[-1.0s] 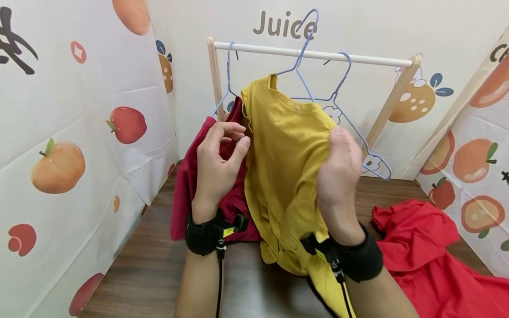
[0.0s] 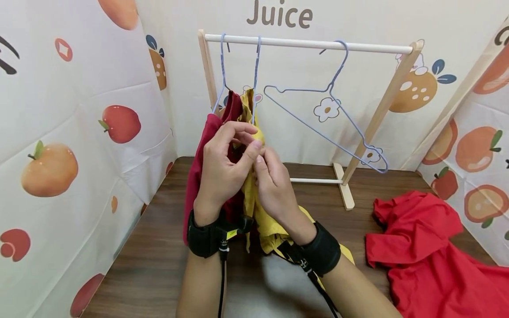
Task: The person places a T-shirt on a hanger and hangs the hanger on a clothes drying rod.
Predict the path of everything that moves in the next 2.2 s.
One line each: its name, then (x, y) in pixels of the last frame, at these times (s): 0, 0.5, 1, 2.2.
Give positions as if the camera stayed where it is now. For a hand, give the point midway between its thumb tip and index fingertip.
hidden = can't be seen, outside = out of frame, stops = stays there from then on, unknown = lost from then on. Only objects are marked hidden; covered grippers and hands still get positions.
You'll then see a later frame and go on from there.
yellow T-shirt: (258, 199) (275, 204) stops
right hand: (254, 160) (253, 171) (261, 179) unknown

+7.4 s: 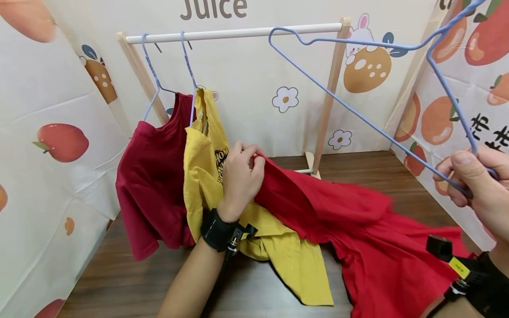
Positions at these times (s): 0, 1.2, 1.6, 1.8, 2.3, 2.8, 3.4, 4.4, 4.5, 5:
blue wire hanger: (410, 78) (426, 69) (404, 106) (394, 121) (357, 136) (343, 137) (343, 156) (292, 171) (291, 171) (298, 164)
bright red T-shirt: (366, 230) (341, 227) (341, 227) (340, 226) (339, 226) (338, 227) (337, 226) (328, 229) (328, 229) (324, 227)
left hand: (261, 159) (234, 142) (233, 145) (234, 145) (243, 148) (242, 147) (231, 143) (266, 160) (268, 160) (270, 157)
right hand: (451, 165) (468, 178) unknown

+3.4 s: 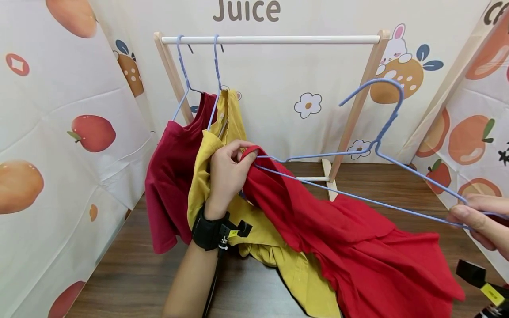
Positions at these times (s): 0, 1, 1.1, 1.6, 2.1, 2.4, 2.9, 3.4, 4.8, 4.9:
blue wire hanger: (368, 170) (315, 180) (314, 181) (322, 175) (318, 179) (310, 182) (297, 173) (282, 161) stops
bright red T-shirt: (362, 243) (355, 247) (354, 247) (351, 244) (350, 244) (351, 245) (349, 243) (327, 238) (340, 232) (340, 232)
left hand: (257, 148) (293, 169) (295, 170) (297, 167) (300, 170) (301, 171) (293, 163) (275, 153) (283, 159) (285, 160)
right hand: (462, 214) (405, 218) (404, 219) (412, 213) (410, 218) (401, 218) (423, 188) (337, 225) (403, 188) (413, 184)

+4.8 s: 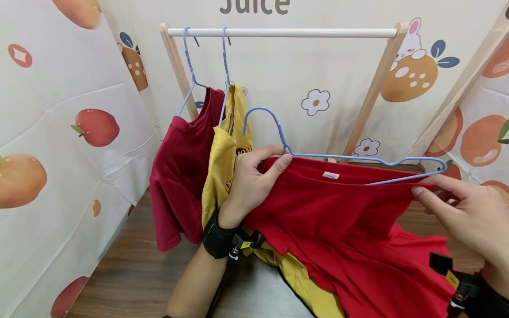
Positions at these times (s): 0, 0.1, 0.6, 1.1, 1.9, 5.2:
blue wire hanger: (294, 159) (295, 159) (306, 169) (321, 179) (315, 175) hidden
bright red T-shirt: (350, 234) (351, 234) (353, 237) (351, 246) (352, 243) hidden
left hand: (292, 157) (294, 159) (307, 169) (319, 178) (314, 175) (259, 139)
right hand: (417, 190) (428, 187) (442, 181) (367, 201) (378, 193) unknown

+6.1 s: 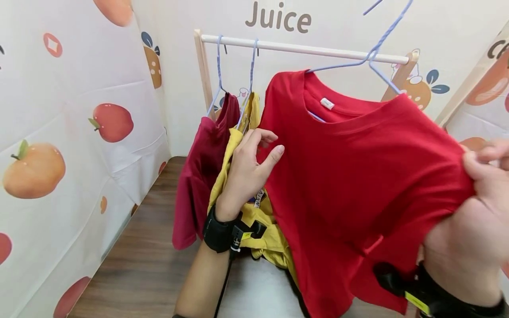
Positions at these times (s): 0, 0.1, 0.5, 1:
blue wire hanger: hidden (361, 65) (353, 60) (299, 93)
bright red T-shirt: hidden (345, 180) (327, 164) (297, 191)

